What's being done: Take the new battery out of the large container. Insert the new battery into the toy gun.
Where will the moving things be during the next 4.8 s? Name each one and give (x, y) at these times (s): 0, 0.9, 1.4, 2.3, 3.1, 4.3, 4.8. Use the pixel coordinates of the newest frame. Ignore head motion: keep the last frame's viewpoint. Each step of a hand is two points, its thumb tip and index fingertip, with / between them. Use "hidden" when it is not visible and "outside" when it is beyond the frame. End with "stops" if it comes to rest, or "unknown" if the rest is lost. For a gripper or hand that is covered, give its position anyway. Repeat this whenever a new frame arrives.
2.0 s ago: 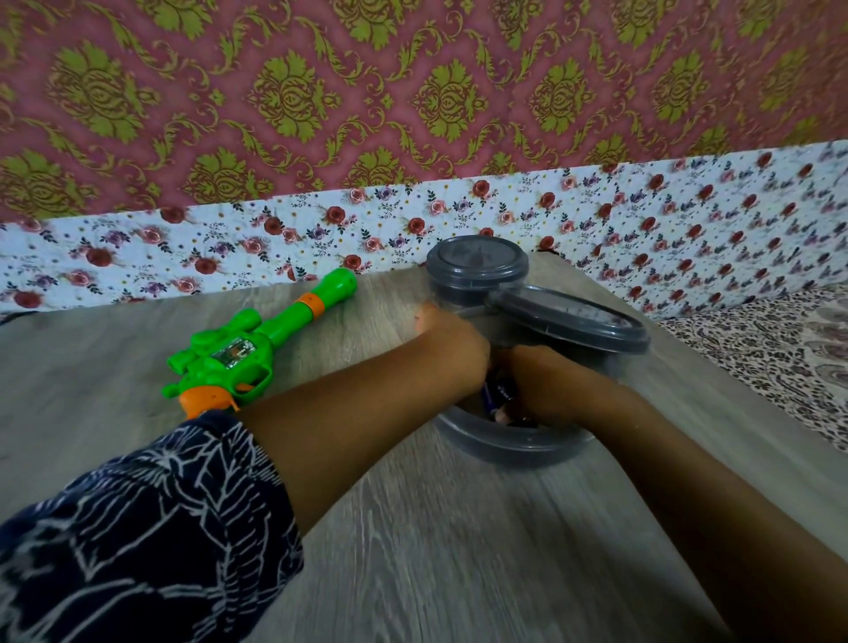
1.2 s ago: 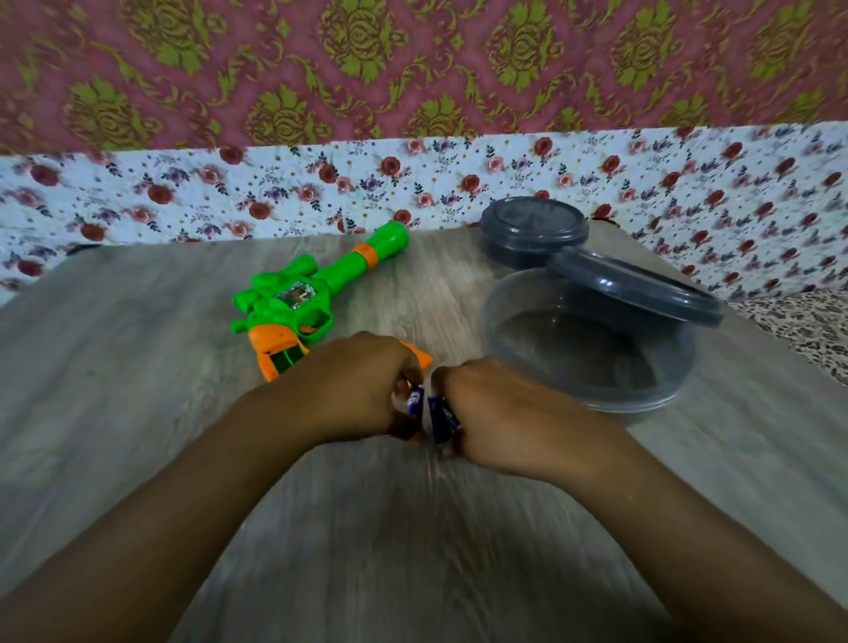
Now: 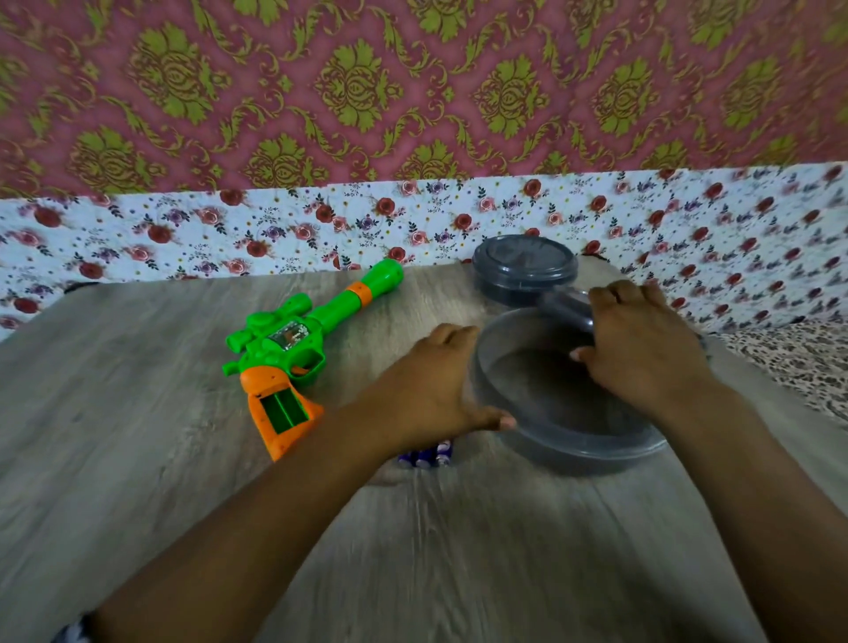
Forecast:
large gray container lid: (583, 312) (586, 347) (580, 359) (571, 366) (576, 340) (591, 316) (591, 316)
large gray plastic container: (567, 395) (583, 427) (581, 436) (570, 437) (568, 426) (588, 370) (588, 370)
purple AA battery: (444, 452) (444, 452) (444, 452) (444, 452) (444, 452) (442, 440) (450, 387)
left hand: (516, 421)/(493, 327) (550, 425)/(542, 323) (523, 409)/(551, 342) (513, 297)/(482, 325) (500, 303)/(480, 327) (283, 359)/(238, 360) (290, 370)/(272, 399)
right hand: (567, 350)/(587, 296) (573, 412)/(552, 373) (586, 459)/(577, 355) (598, 297)/(602, 313) (543, 366)/(568, 361) (424, 463)/(442, 419) (453, 404)/(436, 379)

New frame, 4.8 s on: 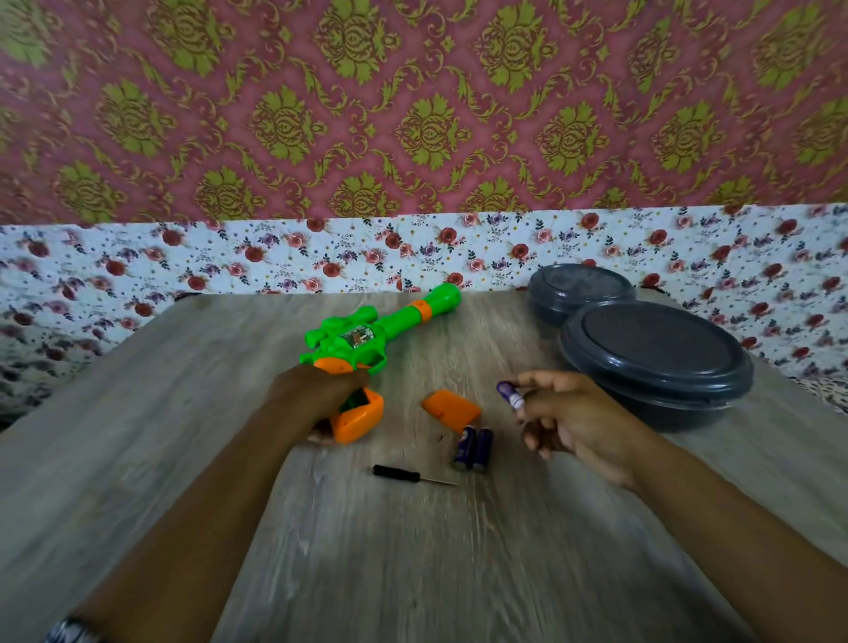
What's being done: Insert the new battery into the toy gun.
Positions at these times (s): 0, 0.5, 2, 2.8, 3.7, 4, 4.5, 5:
green and orange toy gun: (360, 338) (361, 321) (376, 321) (380, 320) (370, 319) (371, 320) (378, 321) (383, 324)
purple AA battery: (511, 396) (429, 340) (354, 391) (360, 390) (361, 390) hidden hidden hidden
purple AA battery: (465, 447) (465, 447) (465, 447) (468, 456) (369, 363) (364, 365) (349, 378) (351, 399)
left hand: (364, 372)/(347, 397) (341, 335)/(347, 363) (327, 337)/(342, 347) (329, 342)/(342, 346) (322, 333)/(352, 343) (330, 334)/(360, 347) (322, 339)/(360, 353) (344, 353)/(354, 362)
right hand: (514, 413)/(497, 389) (422, 343)/(417, 341) (373, 394)/(353, 385) (445, 455)/(464, 420) (360, 395)/(361, 344) (355, 387)/(363, 343) (354, 383)/(348, 353) (364, 405)/(345, 388)

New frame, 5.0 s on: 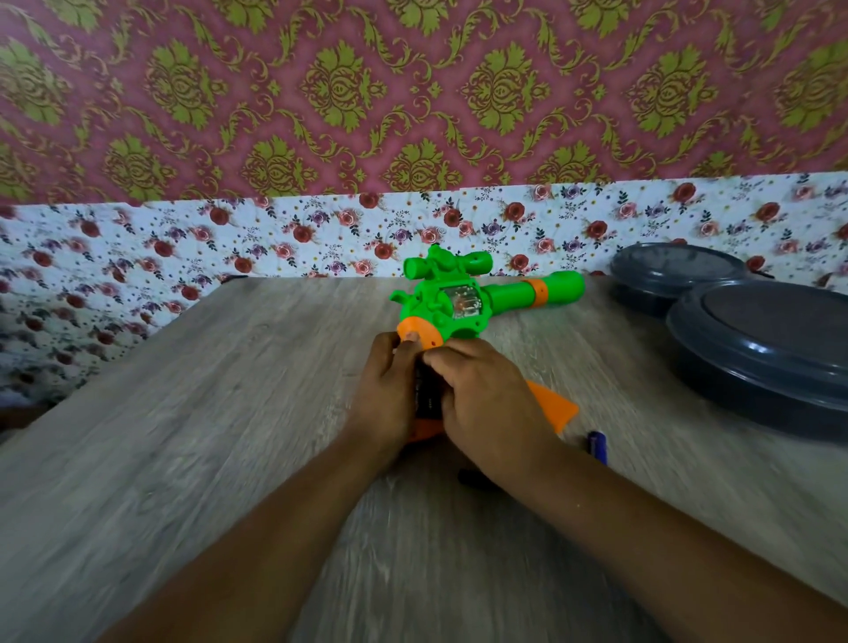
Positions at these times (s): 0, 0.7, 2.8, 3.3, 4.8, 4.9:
green and orange toy gun: (456, 304) (457, 303) (455, 297) (452, 293) (439, 301) (439, 301)
purple AA battery: (598, 448) (598, 448) (598, 467) (498, 375) (427, 360) (430, 365)
left hand: (414, 334)/(425, 345) (404, 327)/(427, 343) (416, 358)/(442, 359) (416, 353)/(430, 346) (358, 313)/(403, 338) (355, 311)/(393, 333)
right hand: (445, 396)/(418, 375) (437, 386)/(417, 367) (584, 464)/(606, 440) (502, 384)/(506, 387) (419, 359)/(424, 357) (426, 362)/(422, 353)

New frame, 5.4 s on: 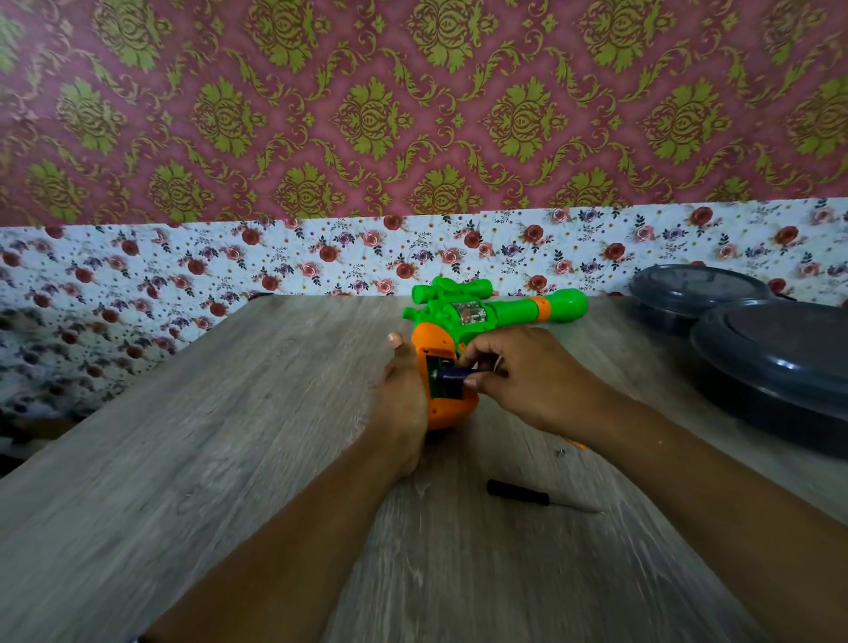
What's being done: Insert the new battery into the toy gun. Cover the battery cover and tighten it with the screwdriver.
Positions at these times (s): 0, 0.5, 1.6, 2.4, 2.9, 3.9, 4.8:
purple AA battery: (457, 374) (448, 378) (442, 384) (436, 378) hidden hidden hidden
orange battery cover: (579, 444) (579, 444) (579, 444) (495, 354) (456, 365) (446, 351) (448, 373)
left hand: (389, 323)/(426, 345) (397, 330)/(455, 355) (434, 355)/(439, 358) (409, 325)/(444, 347) (422, 337)/(462, 356) (415, 343)/(452, 357) (420, 343)/(428, 341)
right hand: (458, 376)/(451, 363) (444, 381)/(427, 365) (555, 403)/(504, 380) (463, 374)/(469, 322) (431, 387)/(426, 335) (444, 391)/(427, 355) (528, 410)/(525, 405)

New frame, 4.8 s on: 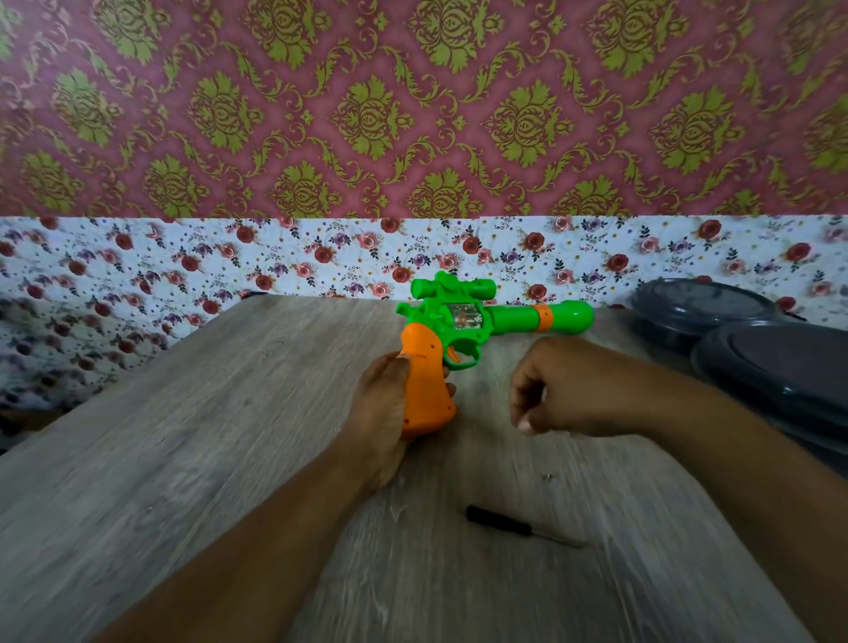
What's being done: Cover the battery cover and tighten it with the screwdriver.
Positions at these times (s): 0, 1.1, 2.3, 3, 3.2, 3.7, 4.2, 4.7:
green and orange toy gun: (460, 318) (463, 317) (490, 319) (491, 319) (489, 320) (483, 320) (478, 317) (466, 312)
orange battery cover: (425, 391) (424, 388) (434, 401) (440, 411) (437, 411) (436, 408) (433, 392) (432, 393)
small black screwdriver: (517, 526) (517, 526) (517, 526) (517, 526) (517, 526) (517, 526) (512, 523) (470, 410)
tiny metal screw: (547, 476) (484, 427) (431, 384) (430, 388) (426, 390) (436, 386) (422, 379) (415, 380)
left hand: (405, 352)/(416, 350) (407, 349)/(421, 343) (395, 335)/(454, 344) (402, 334)/(441, 341) (401, 328)/(439, 337) (399, 330)/(430, 333) (390, 333)/(421, 338) (410, 338)/(429, 347)
right hand: (514, 429)/(511, 424) (475, 421)/(491, 434) (427, 375)/(446, 374) (427, 383)/(447, 391) (414, 382)/(450, 395) (427, 381)/(440, 394) (488, 532)/(512, 509) (449, 397)/(453, 390)

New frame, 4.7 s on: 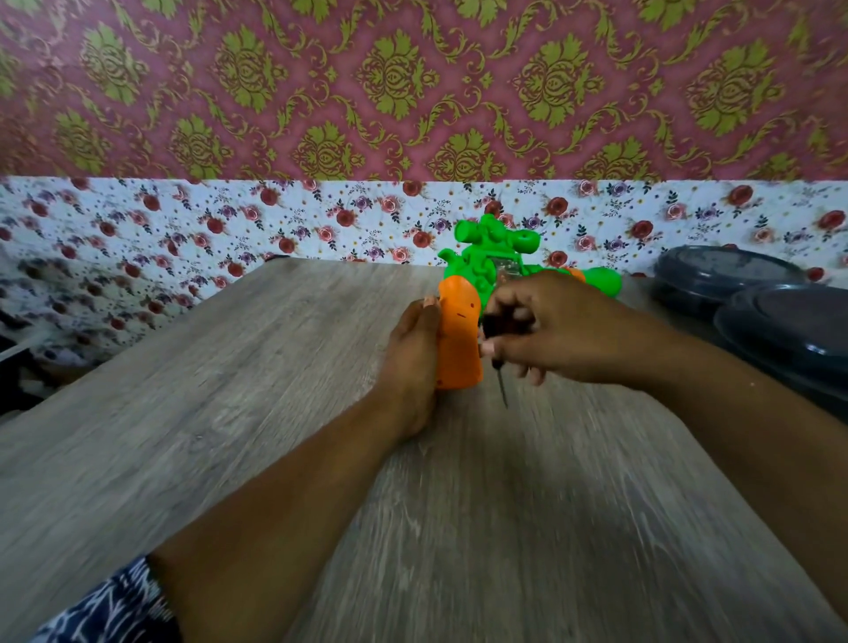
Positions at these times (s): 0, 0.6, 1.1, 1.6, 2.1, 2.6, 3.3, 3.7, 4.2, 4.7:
green and orange toy gun: (493, 269) (477, 261) (475, 264) (482, 262) (488, 263) (494, 264) (492, 263) (493, 265) stops
small black screwdriver: (497, 358) (472, 304) (469, 308) (468, 315) (464, 317) (465, 314) (465, 322) (465, 320) (461, 327) (456, 330)
right hand: (478, 344)/(482, 338) (476, 299)/(475, 285) (470, 303)/(474, 290) (470, 299)/(491, 300) (456, 303)/(456, 270) (450, 303)/(451, 288) (463, 304)/(475, 302) (469, 301)/(459, 280) (454, 304)/(467, 284) (445, 310)/(466, 286)

